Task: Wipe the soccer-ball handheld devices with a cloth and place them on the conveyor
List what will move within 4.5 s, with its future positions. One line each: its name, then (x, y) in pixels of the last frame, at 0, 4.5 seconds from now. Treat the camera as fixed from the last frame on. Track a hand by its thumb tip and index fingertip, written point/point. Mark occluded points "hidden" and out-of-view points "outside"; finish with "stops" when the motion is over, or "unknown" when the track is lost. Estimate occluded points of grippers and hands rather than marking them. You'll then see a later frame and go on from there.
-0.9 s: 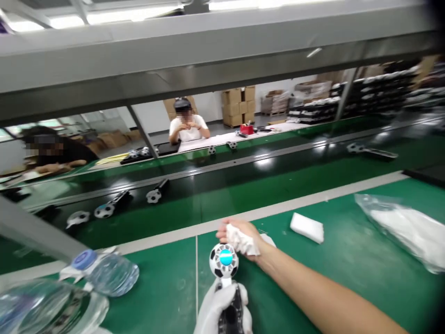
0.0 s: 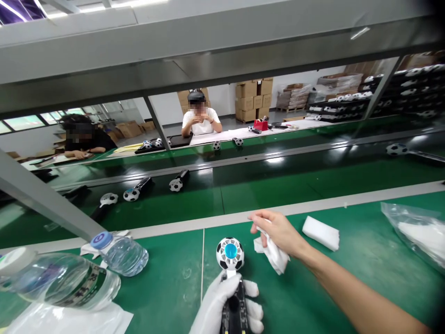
soccer-ball handheld device: (232, 283) (254, 277)
white wiping cloth: (275, 253) (247, 258)
left hand: (238, 272)/(245, 274) (261, 278)/(256, 276)
right hand: (253, 217)/(250, 221) (255, 261)/(255, 266)

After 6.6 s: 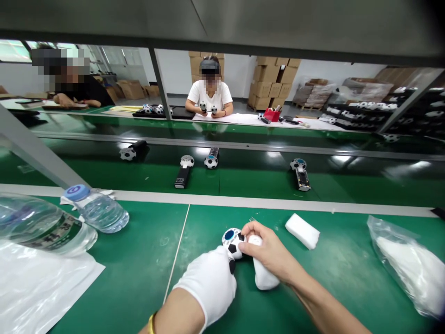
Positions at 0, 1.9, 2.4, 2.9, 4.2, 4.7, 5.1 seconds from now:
soccer-ball handheld device: (230, 257) hidden hidden (182, 225) stops
soccer-ball handheld device: (213, 158) (213, 158) (257, 141) (400, 115) hidden hidden hidden
white wiping cloth: (261, 264) hidden hidden (287, 229) hidden (258, 236) (273, 207)
left hand: (230, 270)/(231, 266) (206, 204)/(198, 185) (248, 161)/(242, 153) (257, 202)/(250, 174) unknown

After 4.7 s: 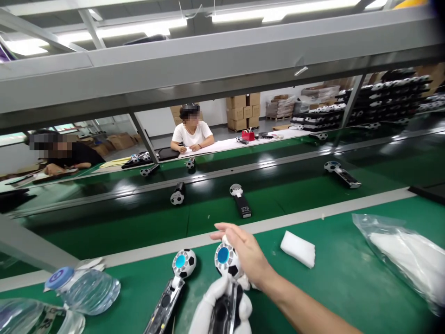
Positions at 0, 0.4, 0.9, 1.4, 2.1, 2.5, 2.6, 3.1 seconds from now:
soccer-ball handheld device: hidden hidden (223, 213) (231, 238) (249, 282) (243, 280) stops
soccer-ball handheld device: (241, 200) (241, 200) (253, 193) (274, 188) stops
white wiping cloth: (243, 280) (257, 239) (267, 211) (266, 221) (277, 255) (268, 243) (266, 250) (256, 259)
right hand: (227, 232)/(215, 229) (222, 230)/(214, 231) (254, 193)/(253, 197) (256, 217)/(251, 214) (275, 259)/(270, 258) (266, 250)/(263, 254) (262, 251)/(259, 256) (257, 256)/(255, 261)

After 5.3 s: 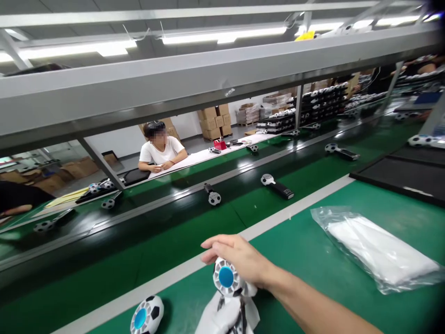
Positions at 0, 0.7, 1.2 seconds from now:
soccer-ball handheld device: (232, 299) (203, 231) (194, 211)
soccer-ball handheld device: (277, 186) (277, 186) (288, 176)
white wiping cloth: (248, 286) (249, 223) (303, 197)
right hand: (213, 247)/(203, 249) (243, 197)/(237, 199) (287, 182)/(290, 182)

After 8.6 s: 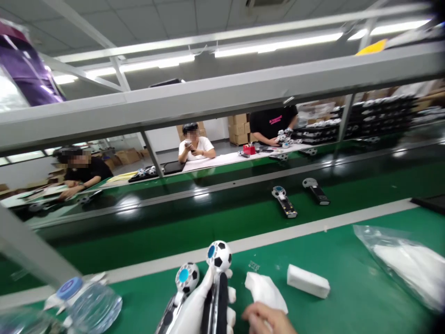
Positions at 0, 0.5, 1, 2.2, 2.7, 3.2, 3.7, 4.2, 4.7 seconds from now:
soccer-ball handheld device: (178, 297) (177, 305) (175, 311) outside outside outside outside outside outside
soccer-ball handheld device: (218, 283) (210, 222) (212, 235) stops
white sponge block: (308, 281) (308, 281) (308, 281) (304, 279) (307, 282) (254, 300) (246, 291) (251, 290) (250, 291)
left hand: (218, 269)/(227, 277) (210, 225)/(205, 220) (188, 297)/(175, 277) (229, 333)/(223, 310) (235, 328)/(224, 307) (235, 328)/(224, 298) (240, 320)/(231, 296) (243, 311)/(237, 311) (243, 315)/(236, 316)

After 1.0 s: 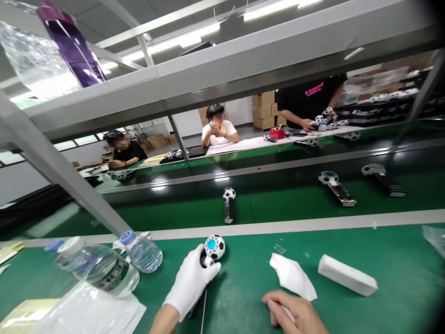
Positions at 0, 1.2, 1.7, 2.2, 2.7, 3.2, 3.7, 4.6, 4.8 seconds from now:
soccer-ball handheld device: (205, 269) (251, 310) (252, 313) (251, 310) (247, 322) (241, 309) stops
white sponge block: (347, 276) (341, 269) (344, 272) (283, 276) (273, 267) (278, 267) (278, 268) (267, 265) (272, 261)
left hand: (216, 260)/(204, 243) (254, 298)/(248, 278) (262, 294)/(250, 276) (262, 295)/(249, 269) (268, 290)/(257, 268) (272, 283)/(263, 282) (271, 286)/(262, 285) (265, 292)/(264, 285) (267, 290)/(264, 284)

